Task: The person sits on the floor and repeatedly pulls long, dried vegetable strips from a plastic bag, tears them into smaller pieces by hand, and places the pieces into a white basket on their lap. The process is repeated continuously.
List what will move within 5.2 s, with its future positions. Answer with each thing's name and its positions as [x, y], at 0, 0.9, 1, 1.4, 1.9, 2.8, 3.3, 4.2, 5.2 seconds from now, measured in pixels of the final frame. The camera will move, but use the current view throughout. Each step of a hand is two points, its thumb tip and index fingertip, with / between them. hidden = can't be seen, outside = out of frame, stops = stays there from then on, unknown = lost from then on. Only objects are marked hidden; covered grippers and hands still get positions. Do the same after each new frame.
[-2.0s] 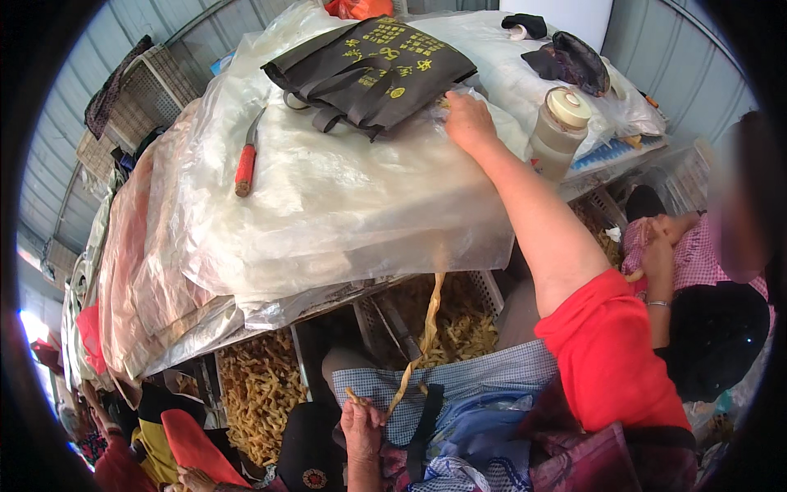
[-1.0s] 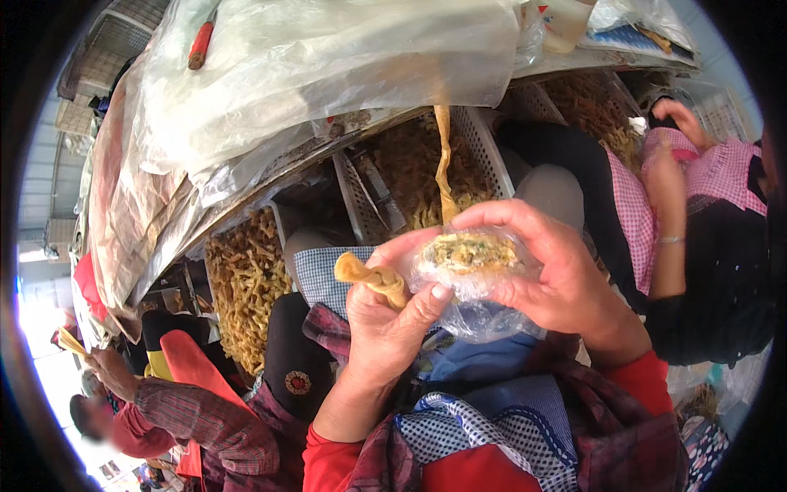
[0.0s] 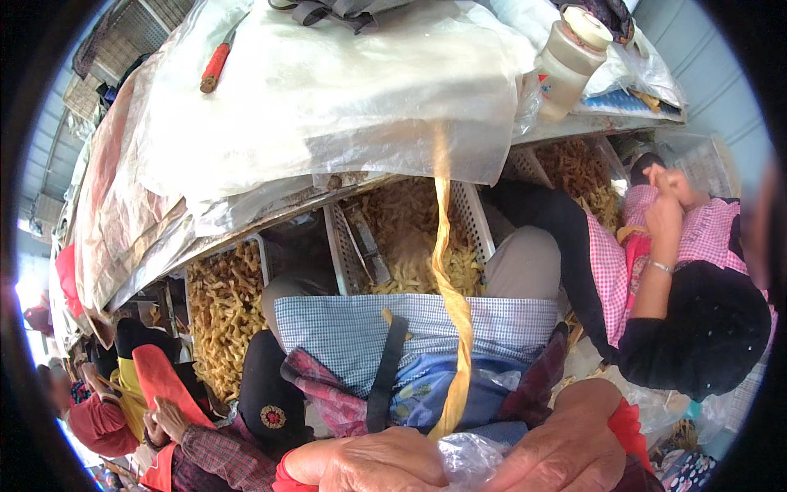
snack in clear plastic bag: [470, 461] [499, 75] [492, 13] [439, 58] [439, 58] hidden hidden hidden hidden
long twisted yellow strip: [459, 314] [397, 247] [413, 251] [394, 270] [381, 258] [420, 326] [412, 335] [395, 337] [410, 336]
left hand: outside [394, 318]/[396, 272] [433, 333]/[439, 311] [404, 329]/[397, 314] [501, 342]/[482, 336] [431, 354]/[410, 354] [410, 342]/[411, 340] [446, 376]/[428, 374] [411, 347]/[403, 352]
right hand: outside [519, 80]/[518, 44] [499, 20]/outside [438, 91]/[442, 61] [515, 390]/[508, 344] [450, 283]/[440, 300] [474, 264]/[455, 284] [484, 323]/[500, 293] [492, 246]/[479, 269]

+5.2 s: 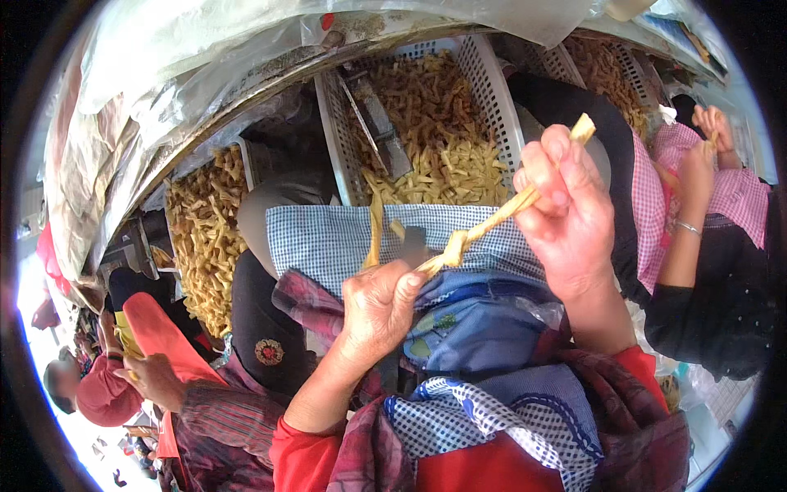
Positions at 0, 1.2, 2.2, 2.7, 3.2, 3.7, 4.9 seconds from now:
long twisted yellow strip: [437, 261] [431, 246] [431, 231] [369, 179] [408, 246] [469, 320] [430, 269]
left hand: [433, 272]/[420, 277] [417, 264]/[395, 273] [412, 242]/[422, 275] [360, 189]/[374, 205] [423, 268]/[416, 271] [473, 278]/[475, 276] [420, 270]/[416, 268]
right hand: [562, 142]/[540, 171] [476, 236]/[482, 229] [462, 224]/[460, 216] [434, 97]/[415, 110] [423, 265]/[420, 200] [479, 369]/[424, 284] [532, 180]/[513, 207]

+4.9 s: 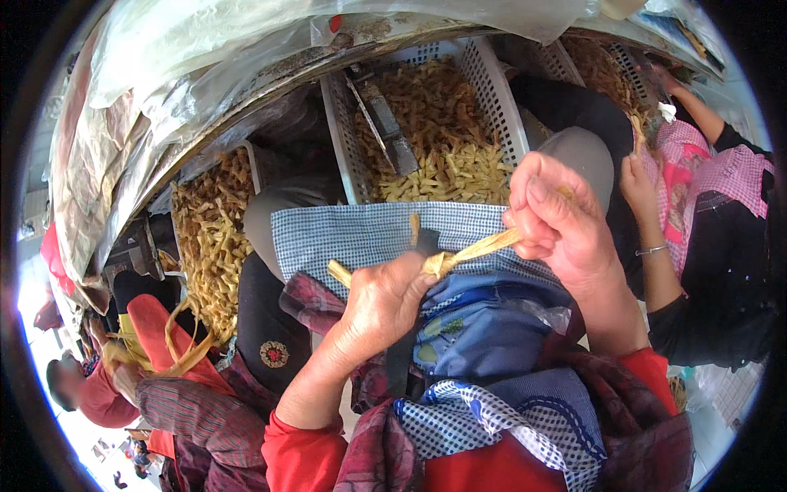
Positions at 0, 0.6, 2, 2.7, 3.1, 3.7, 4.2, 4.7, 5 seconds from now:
long twisted yellow strip: [439, 263] [388, 227] [484, 262] [447, 297] [459, 276] [442, 287] [476, 354] [374, 107] [471, 144]
left hand: [428, 267]/[424, 265] [396, 237]/[399, 254] [457, 323]/[456, 318] [439, 304]/[439, 286] [451, 292]/[438, 276] [445, 316]/[427, 297] [457, 366]/[443, 371] [348, 121]/[348, 127] [392, 207]/[377, 202]
right hand: [538, 171]/[521, 199] [448, 184]/[450, 134] [482, 298]/[475, 335] [460, 299]/[453, 289] [472, 294]/[455, 295] [470, 288]/[469, 274] [508, 355]/[517, 341] [401, 98]/[399, 84] [486, 129]/[487, 95]

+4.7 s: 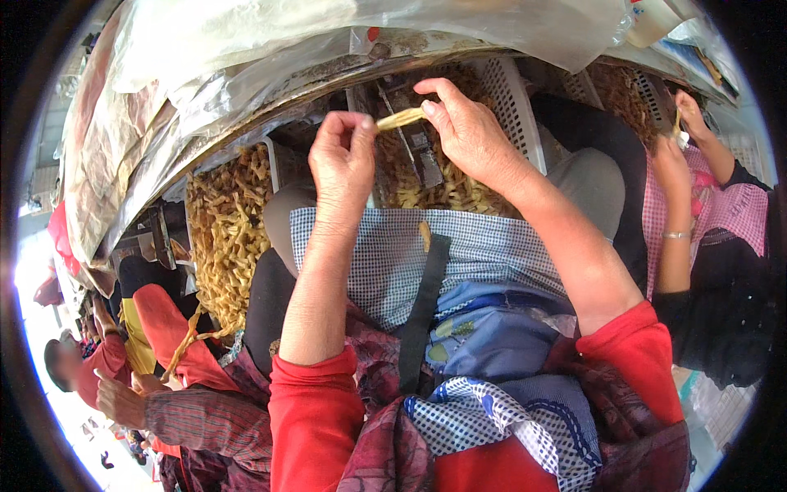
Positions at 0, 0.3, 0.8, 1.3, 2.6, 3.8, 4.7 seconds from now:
long twisted yellow strip: [402, 118] [492, 161] hidden hidden hidden hidden hidden
long flat yellow strip: hidden hidden hidden hidden [465, 5] [484, 235] [480, 281]
left hand: [377, 130]/[376, 136] [410, 215]/[396, 209] [450, 246]/[436, 245] [459, 253]/[458, 244] [469, 266]/[468, 257] [478, 229]/[481, 221] [503, 336]/[497, 229]
right hand: [429, 112]/[427, 98] [507, 148]/[510, 115] [515, 207]/[516, 191] [507, 33]/[498, 37] outside [617, 226]/[613, 199] [554, 340]/[575, 301]

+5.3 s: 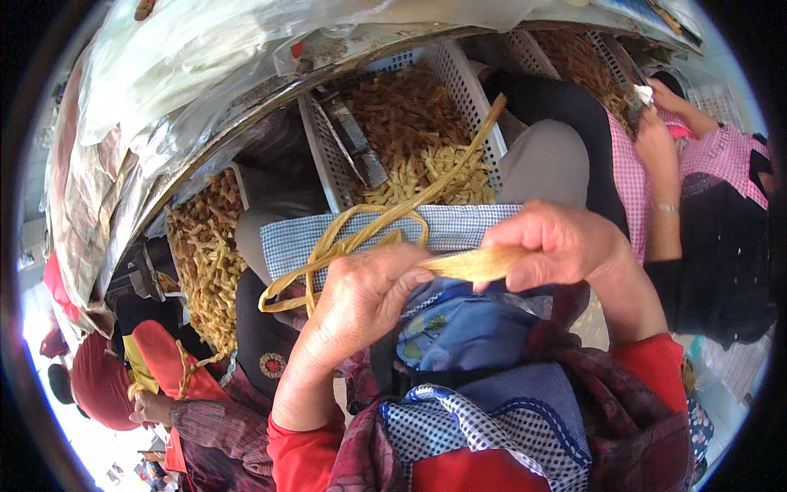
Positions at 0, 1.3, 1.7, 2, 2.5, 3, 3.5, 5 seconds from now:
long flat yellow strip: [412, 252] [363, 238] [369, 227] [376, 231] [379, 252] [345, 258] [336, 256] [354, 234]
left hand: [428, 272]/[422, 265] [415, 255]/[406, 224] [406, 242]/[414, 244] [421, 270]/[413, 256] [399, 271]/[411, 296] [463, 312]/[454, 307] [481, 264]/[491, 255] [371, 260]/[370, 261]
right hand: [500, 289]/[476, 292] [423, 263]/[419, 231] [439, 225]/[426, 210] [433, 232]/[420, 233] [457, 249]/[454, 220] [482, 276]/[485, 273] [448, 305]/[433, 237] [396, 239]/[386, 161]

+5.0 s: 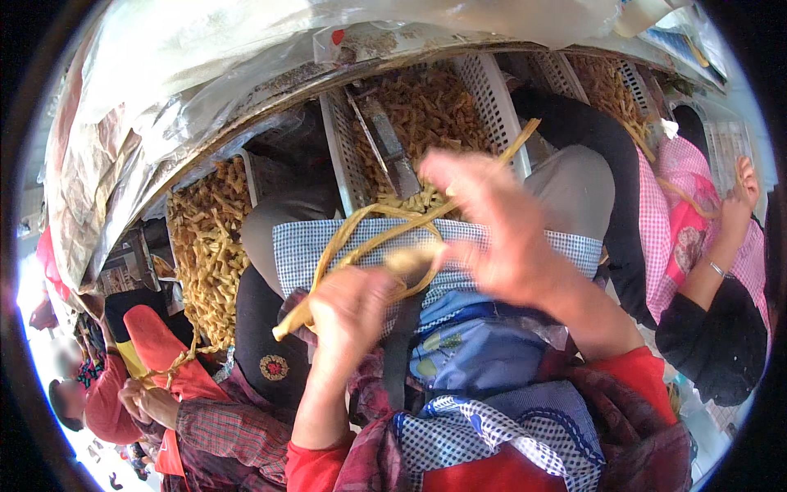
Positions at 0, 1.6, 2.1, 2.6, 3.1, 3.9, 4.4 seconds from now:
long flat yellow strip: [375, 246] [428, 264] [353, 215] [378, 243] [456, 300] [438, 251] [361, 221]
left hand: [392, 275]/[389, 276] [392, 272]/[392, 298] [325, 182]/[331, 189] [451, 301]/[436, 298] [486, 282]/[484, 293] [425, 286]/[429, 298] [350, 240]/[365, 255]
right hand: [429, 261]/[427, 176] [597, 146]/[552, 104] [427, 109]/[417, 110] [421, 319]/[411, 282] [474, 357]/[443, 322] [561, 157]/[557, 195] [440, 164]/[443, 128]

